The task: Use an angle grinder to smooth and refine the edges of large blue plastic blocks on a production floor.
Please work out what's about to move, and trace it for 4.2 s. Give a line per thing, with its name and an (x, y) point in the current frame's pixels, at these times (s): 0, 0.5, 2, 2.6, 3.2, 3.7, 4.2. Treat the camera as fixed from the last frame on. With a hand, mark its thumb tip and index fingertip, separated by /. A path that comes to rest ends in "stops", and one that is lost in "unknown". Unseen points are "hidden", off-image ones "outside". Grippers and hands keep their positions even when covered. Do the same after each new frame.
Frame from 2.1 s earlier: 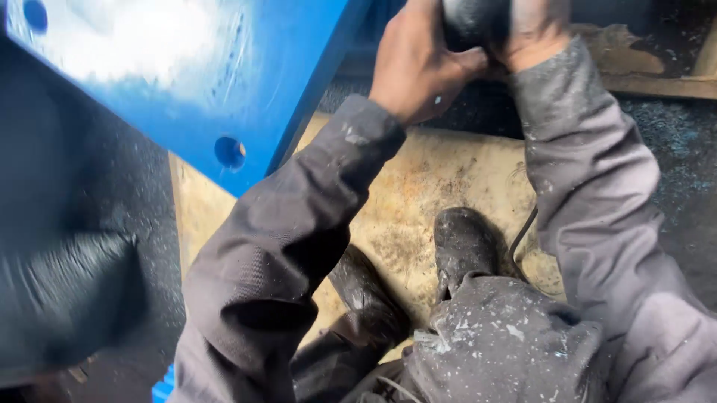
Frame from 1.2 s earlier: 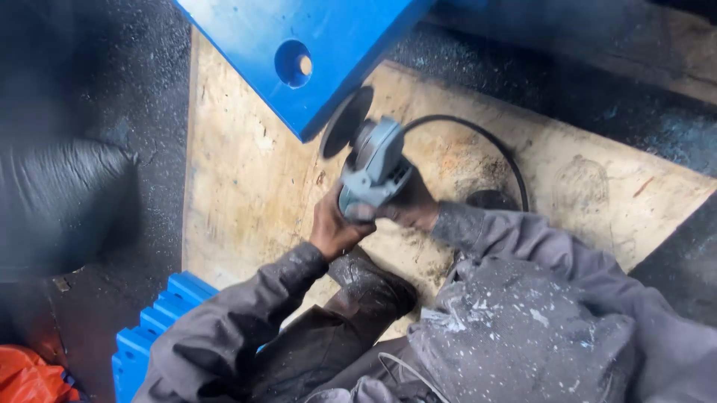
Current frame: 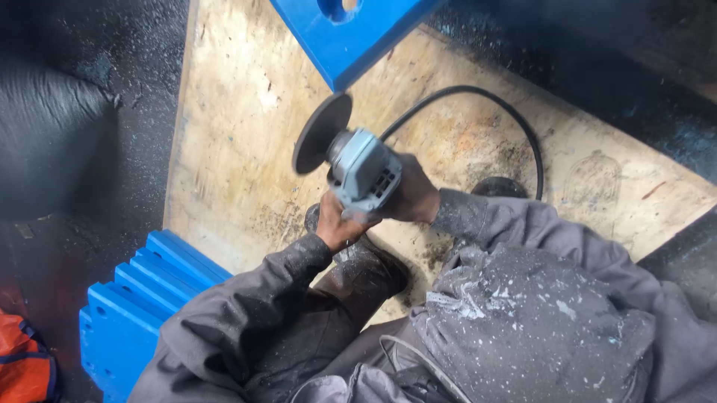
teal and grey corded angle grinder: (358, 170) (369, 162) (532, 48) (518, 148) (677, 178) (653, 145) (419, 104)
large blue plastic block with holes: (350, 27) (350, 27) (350, 27) (350, 27) outside outside outside
left hand: (380, 216)/(373, 192) (391, 202)/(377, 169) (480, 146)/(477, 74) (291, 83)/outside (570, 9)/outside (575, 118)/(587, 72) (429, 162)/(406, 93)
right hand: (358, 213)/(361, 159) (365, 202)/(368, 147) (494, 99)/(508, 31) (492, 202)/(487, 136) (683, 197)/(649, 146) (622, 171)/(622, 121) (393, 155)/(405, 96)

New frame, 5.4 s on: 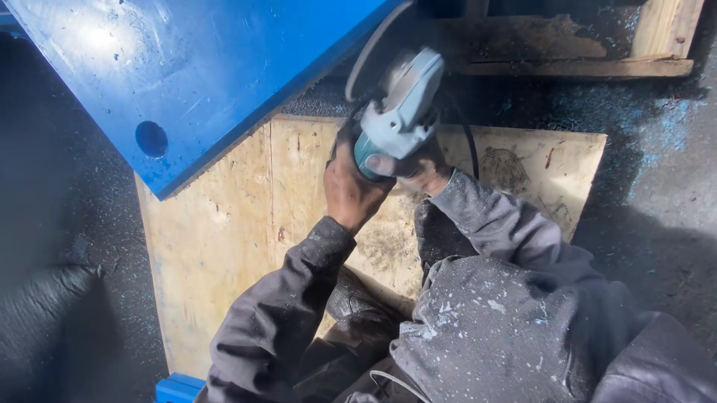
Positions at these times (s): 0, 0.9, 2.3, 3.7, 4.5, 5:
teal and grey corded angle grinder: (394, 121) (438, 69) (437, 94) (346, 154) (330, 154) (353, 136)
left hand: (397, 167)/(354, 116) (421, 142)/(378, 85) (428, 169)/(396, 112) (363, 216)/(327, 174) (344, 205)/(309, 161) (362, 183)/(324, 139)
right hand: (371, 161)/(375, 108) (425, 104)/(414, 64) (427, 130)/(415, 75) (336, 201)/(327, 153) (324, 191)/(316, 142) (354, 168)/(339, 119)

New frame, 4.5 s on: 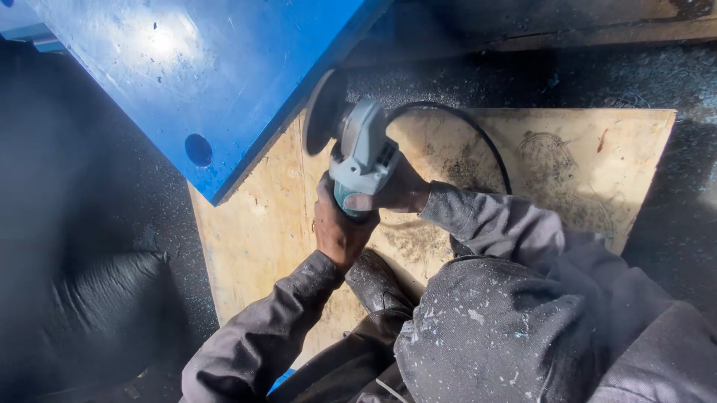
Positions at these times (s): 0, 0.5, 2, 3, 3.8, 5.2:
teal and grey corded angle grinder: (360, 159) (383, 140) (386, 133) (352, 183) (372, 160) (403, 101)
left hand: (376, 209)/(340, 166) (393, 186)/(353, 145) (380, 203)/(336, 154) (365, 252)/(307, 205) (375, 232)/(331, 165) (386, 173)/(350, 116)
right hand: (354, 196)/(346, 146) (383, 173)/(368, 123) (390, 178)/(353, 146) (356, 215)/(329, 202) (368, 200)/(344, 176) (386, 126)/(374, 111)

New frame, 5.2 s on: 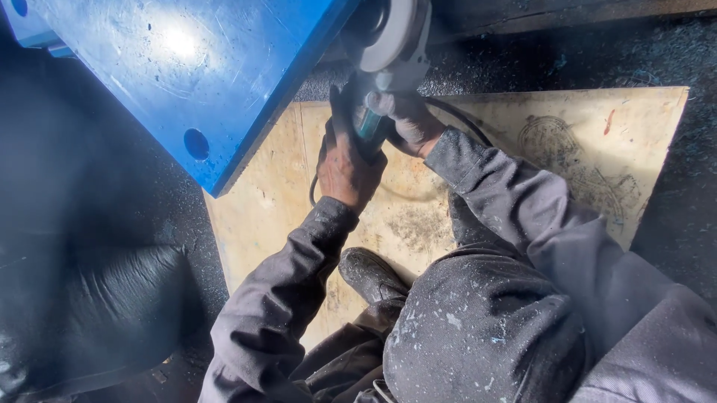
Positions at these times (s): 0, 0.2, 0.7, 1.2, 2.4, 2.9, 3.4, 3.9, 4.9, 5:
teal and grey corded angle grinder: (387, 73) (340, 126) (275, 199) (363, 179) (256, 249) (274, 208) (243, 237) (253, 223) (282, 186) (281, 180)
left hand: (375, 149)/(331, 90) (347, 188)/(294, 142) (315, 241)/(254, 225) (355, 259)/(332, 185) (270, 291)/(252, 255) (282, 249)/(267, 215) (273, 264)/(254, 238) (273, 258)/(251, 228) (297, 229)/(274, 188) (298, 228)/(278, 185)
right hand: (370, 99)/(359, 85) (331, 153)/(318, 130) (274, 218)/(266, 210) (353, 211)/(343, 191) (238, 289)/(252, 251) (247, 251)/(261, 216) (230, 279)/(240, 234) (238, 265)/(246, 225) (271, 227)/(266, 189) (272, 222)/(271, 185)

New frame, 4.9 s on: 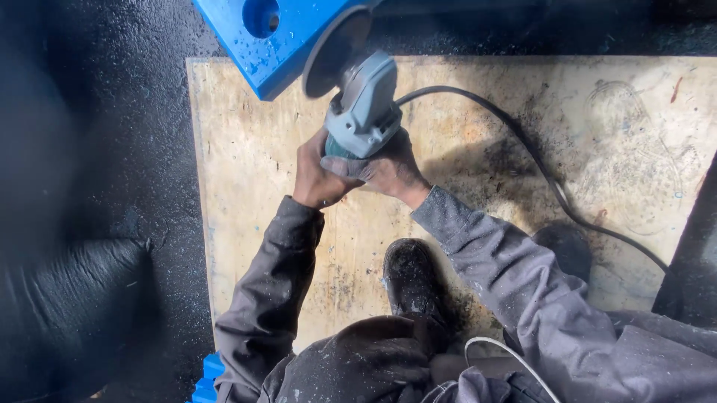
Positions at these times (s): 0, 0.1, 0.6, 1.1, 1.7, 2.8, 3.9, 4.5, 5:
teal and grey corded angle grinder: (362, 112) (363, 104) (417, 66) (285, 179) (290, 169) (346, 145) (520, 150) (544, 164) (512, 149)
large blue plastic block with holes: (274, 34) (274, 34) (274, 34) (274, 34) (274, 34) (274, 34) (294, 33) (378, 9) (158, 48)
left hand: (374, 168)/(351, 115) (381, 163)/(358, 109) (397, 135)/(385, 92) (318, 222)/(300, 191) (324, 217)/(303, 186) (365, 230)/(317, 184) (213, 13)/outside (385, 13)/outside (245, 17)/outside
right hand: (332, 170)/(343, 113) (333, 165)/(347, 110) (373, 117)/(382, 74) (269, 224)/(283, 172) (270, 221)/(283, 167) (356, 152)/(322, 149) (527, 152)/(499, 130) (542, 167)/(522, 137) (507, 163)/(491, 136)

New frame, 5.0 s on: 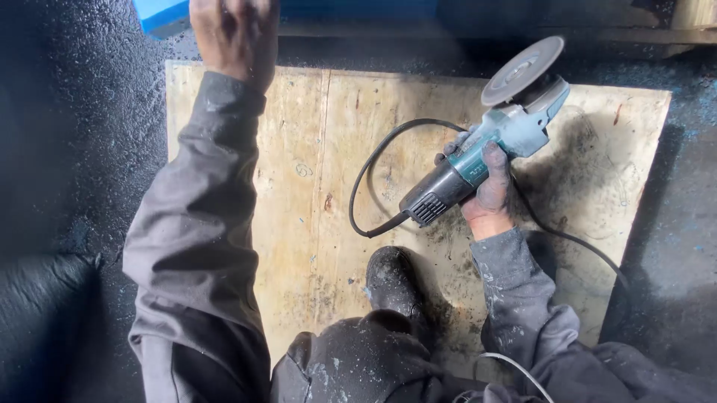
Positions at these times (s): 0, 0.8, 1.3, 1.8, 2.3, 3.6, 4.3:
teal and grey corded angle grinder: (493, 140) (445, 124) (341, 152) (245, 147) (270, 164) (281, 143) (317, 98)
large blue plastic block with holes: (179, 11) outside (243, 45) stops
left hand: (251, 4)/outside (187, 18)/(193, 11) (341, 231)/(317, 189) (274, 199)/(235, 170) (280, 220)/(253, 186) (304, 190)/(275, 164) (316, 162)/(287, 128)
right hand: (491, 150)/(473, 130) (427, 133)/(425, 118) (313, 188)/(325, 161) (226, 196)/(246, 139) (249, 216)/(264, 161) (270, 196)/(274, 144) (288, 147)/(296, 105)

